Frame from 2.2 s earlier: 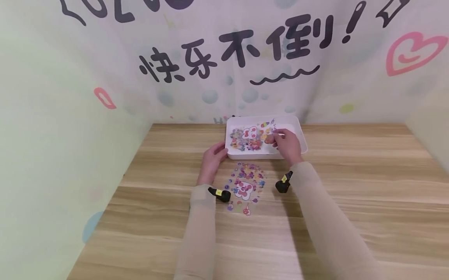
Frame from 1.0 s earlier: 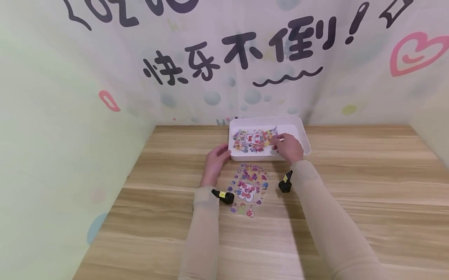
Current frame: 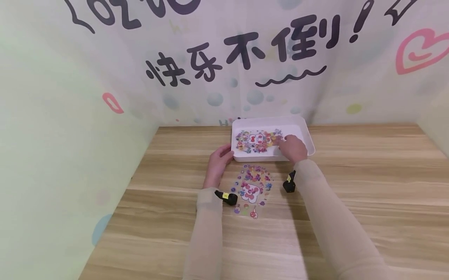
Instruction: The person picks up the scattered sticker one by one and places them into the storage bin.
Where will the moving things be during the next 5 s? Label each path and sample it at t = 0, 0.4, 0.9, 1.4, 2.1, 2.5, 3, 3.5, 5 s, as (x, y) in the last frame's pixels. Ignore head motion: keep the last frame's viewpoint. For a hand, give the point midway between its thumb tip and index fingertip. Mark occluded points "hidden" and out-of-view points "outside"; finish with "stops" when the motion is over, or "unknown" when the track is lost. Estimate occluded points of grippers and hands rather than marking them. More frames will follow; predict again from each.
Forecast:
right hand: (281, 140) (281, 141) (282, 140) (281, 135) (283, 135) (283, 139) (284, 149) (278, 158) (266, 172)

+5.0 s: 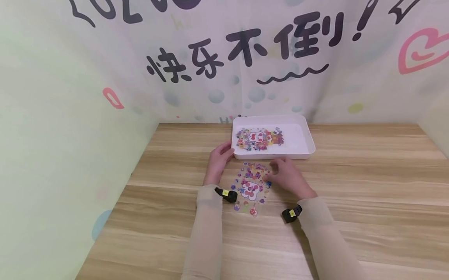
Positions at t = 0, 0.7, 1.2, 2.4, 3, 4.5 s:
clear sheet of small purple and pink stickers: (252, 184) (252, 183) (254, 180) (259, 165) (264, 155) (274, 145)
right hand: (267, 171) (265, 175) (266, 173) (278, 165) (281, 161) (294, 153)

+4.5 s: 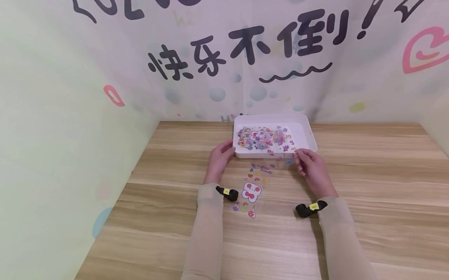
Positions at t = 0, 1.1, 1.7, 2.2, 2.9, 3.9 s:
clear sheet of small purple and pink stickers: (276, 144) (285, 137) (282, 132) (281, 128) (275, 125) (262, 127)
right hand: (296, 152) (303, 146) (299, 139) (298, 134) (292, 127) (277, 126)

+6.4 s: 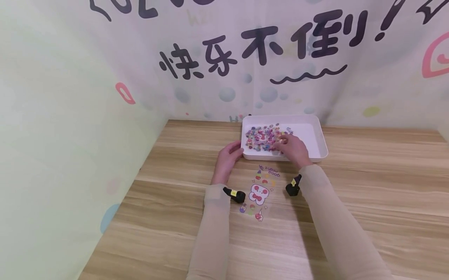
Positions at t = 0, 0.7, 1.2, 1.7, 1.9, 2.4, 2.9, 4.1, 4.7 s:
right hand: (276, 142) (278, 141) (277, 137) (273, 143) (274, 143) (280, 146) (284, 152) (282, 162) (277, 167)

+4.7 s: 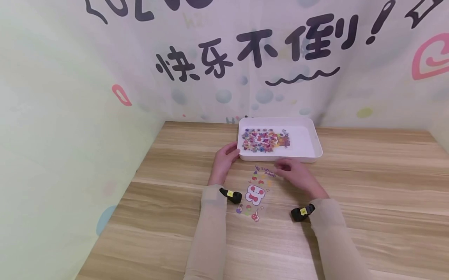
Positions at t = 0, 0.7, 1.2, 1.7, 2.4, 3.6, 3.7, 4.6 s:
clear sticker sheet with white cartoon character and fruit: (255, 194) (255, 194) (255, 196) (255, 196) (257, 196) (262, 193) (262, 193) (263, 187)
right hand: (273, 167) (268, 172) (266, 176) (265, 178) (267, 179) (270, 171) (271, 172) (278, 170)

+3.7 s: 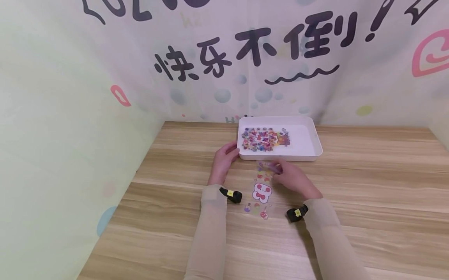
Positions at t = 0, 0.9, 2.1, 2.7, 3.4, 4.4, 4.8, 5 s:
clear sticker sheet with white cartoon character and fruit: (262, 192) (263, 186) (269, 168) (270, 158) (271, 146) (271, 129) (266, 132) (262, 134)
right hand: (271, 171) (278, 169) (291, 159) (295, 155) (297, 149) (292, 135) (284, 136) (281, 136)

